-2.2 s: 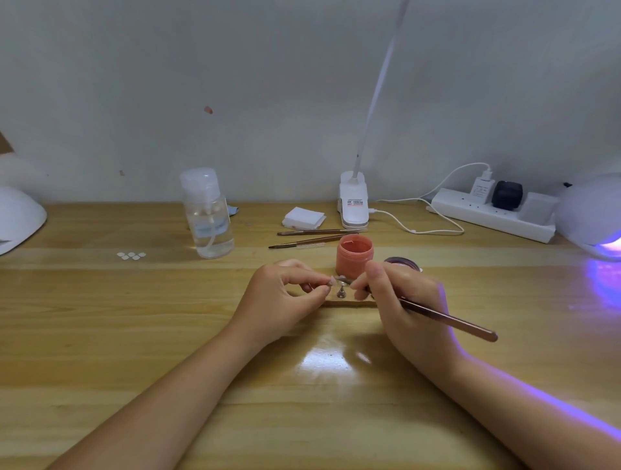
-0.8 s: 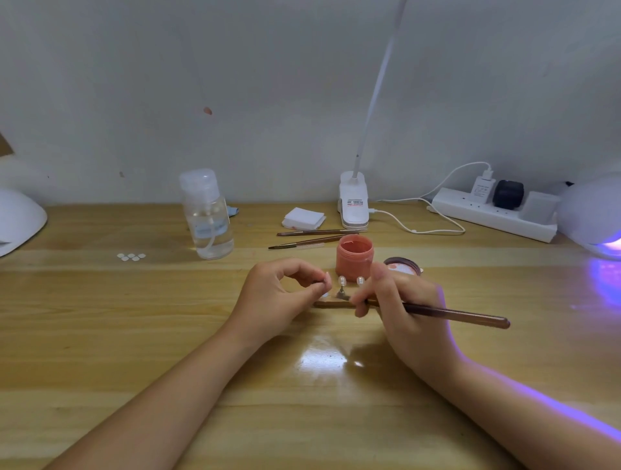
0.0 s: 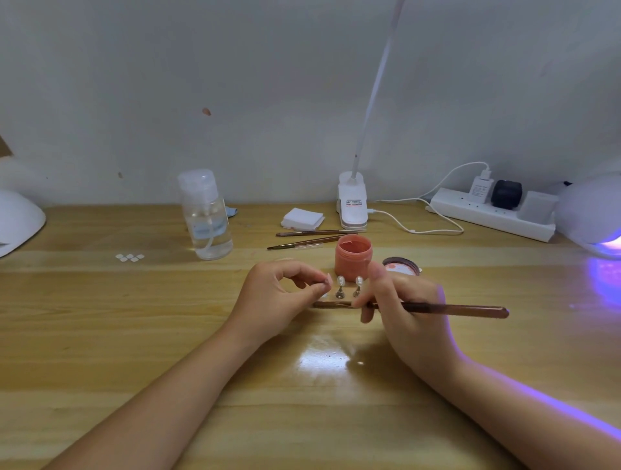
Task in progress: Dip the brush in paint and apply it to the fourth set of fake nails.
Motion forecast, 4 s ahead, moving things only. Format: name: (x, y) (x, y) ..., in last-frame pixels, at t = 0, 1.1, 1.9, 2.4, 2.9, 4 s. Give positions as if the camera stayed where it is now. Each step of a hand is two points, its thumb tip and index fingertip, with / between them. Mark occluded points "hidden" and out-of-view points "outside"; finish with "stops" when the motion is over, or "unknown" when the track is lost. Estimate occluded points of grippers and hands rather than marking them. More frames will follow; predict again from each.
right hand: (375, 264)/(353, 302) (368, 261)/(347, 289) (366, 261)/(344, 285) (373, 255)/(356, 285) (373, 262)/(351, 296) (366, 258)/(346, 286)

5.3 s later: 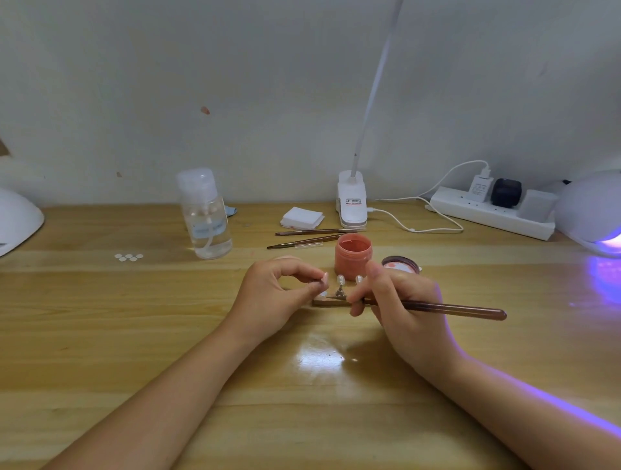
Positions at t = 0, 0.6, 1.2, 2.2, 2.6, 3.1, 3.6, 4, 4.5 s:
rose-gold nail brush: (415, 305) (429, 300) (438, 290) (439, 286) (455, 235) (383, 206) (400, 195) (419, 203) (435, 201)
fake nail on metal stand: (341, 286) (341, 286) (341, 286) (341, 286) (341, 284) (342, 285) (344, 289) (330, 269) (336, 262)
left hand: (330, 283)/(330, 279) (330, 283)/(325, 275) (331, 287)/(331, 281) (352, 297)/(345, 283) (353, 293)/(347, 287) (349, 294)/(347, 288) (351, 293)/(352, 291) (335, 274)/(336, 270) (337, 268)/(345, 256)
right hand: (365, 263)/(346, 297) (381, 253)/(358, 291) (403, 245)/(368, 279) (382, 246)/(372, 258) (403, 205)/(413, 227) (343, 211)/(369, 227) (366, 195)/(384, 214) (386, 203)/(400, 216) (403, 197)/(415, 212)

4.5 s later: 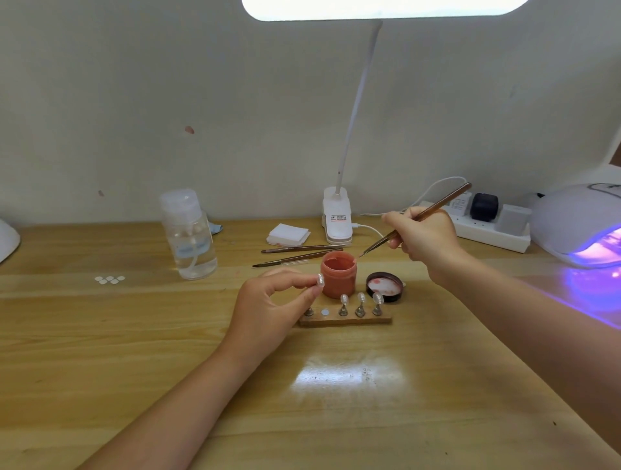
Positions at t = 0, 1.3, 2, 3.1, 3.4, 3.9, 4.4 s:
rose-gold nail brush: (415, 220) (399, 321) (410, 321) (412, 326) (402, 324) (413, 327) (400, 327)
right hand: (385, 215)/(396, 230) (353, 269)/(339, 288) (364, 271)/(344, 297) (361, 278)/(348, 314) (352, 275)/(337, 300) (362, 274)/(347, 303) (353, 273)/(340, 294)

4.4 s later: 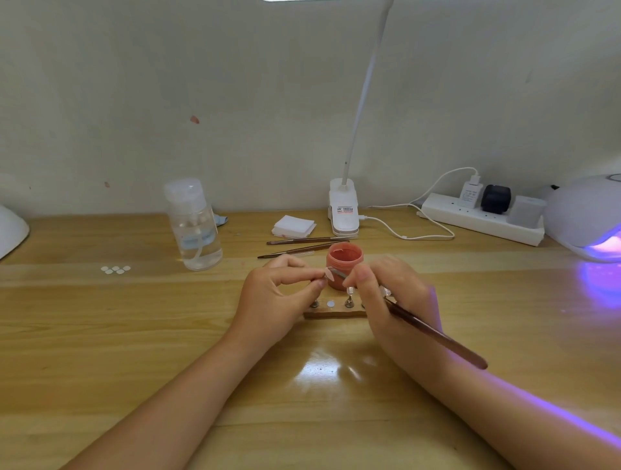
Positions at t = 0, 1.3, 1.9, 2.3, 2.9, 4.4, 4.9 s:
rose-gold nail brush: (408, 318) (411, 323) (407, 321) (408, 322) (403, 319) (416, 328) (411, 315)
right hand: (360, 263)/(347, 284) (357, 269)/(340, 294) (362, 266)/(345, 289) (362, 268)/(347, 293) (357, 267)/(342, 291) (359, 272)/(340, 297) (369, 260)/(349, 280)

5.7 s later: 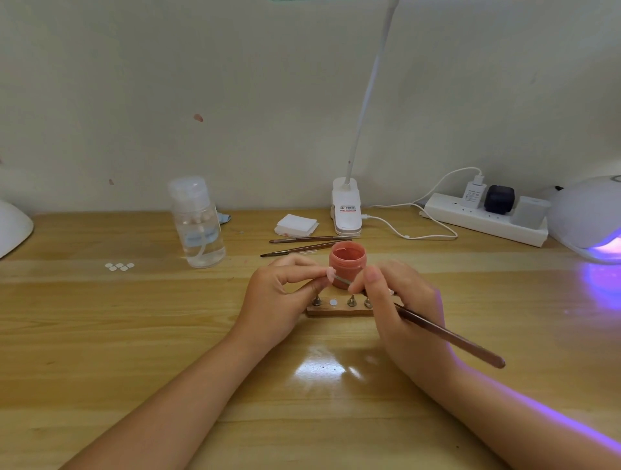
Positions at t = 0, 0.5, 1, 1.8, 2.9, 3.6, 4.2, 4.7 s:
rose-gold nail brush: (418, 320) (407, 317) (410, 315) (413, 308) (377, 216) (409, 208) (432, 206) (427, 215)
right hand: (370, 265)/(349, 289) (361, 262)/(347, 281) (362, 264)/(349, 290) (368, 260)/(346, 287) (336, 220)/(359, 231) (366, 202)/(391, 221) (388, 195)/(409, 217) (384, 206)/(402, 226)

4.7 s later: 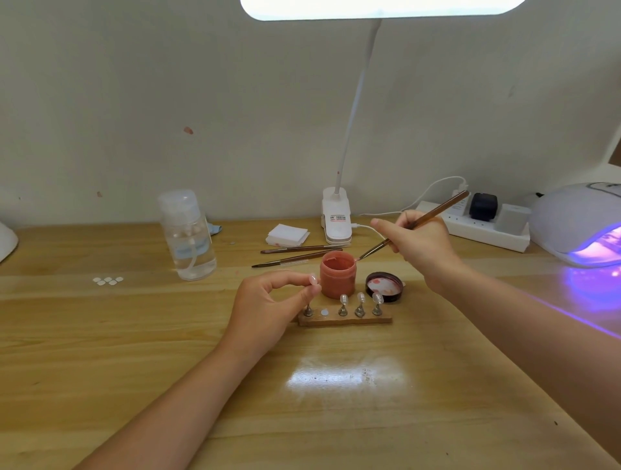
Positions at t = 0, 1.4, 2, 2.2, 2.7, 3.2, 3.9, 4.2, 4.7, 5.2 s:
rose-gold nail brush: (413, 225) (395, 314) (406, 324) (394, 320) (386, 326) (391, 326) (420, 318) (427, 303) stops
fake nail on metal stand: (313, 281) (315, 284) (315, 285) (316, 285) (316, 283) (318, 286) (314, 285) (316, 288) (325, 296) (329, 304)
left hand: (321, 286)/(323, 280) (325, 292)/(326, 280) (324, 292)/(324, 282) (324, 289)/(330, 279) (320, 288)/(324, 273) (319, 289)/(325, 277) (321, 290)/(326, 280) (327, 292)/(329, 287) (334, 302)/(328, 278) (339, 309)/(334, 278)
right hand: (372, 217)/(390, 236) (353, 263)/(338, 293) (360, 274)/(342, 311) (352, 268)/(337, 292) (339, 274)/(332, 292) (342, 274)/(335, 297) (376, 269)/(355, 307) (391, 257)/(367, 289) stops

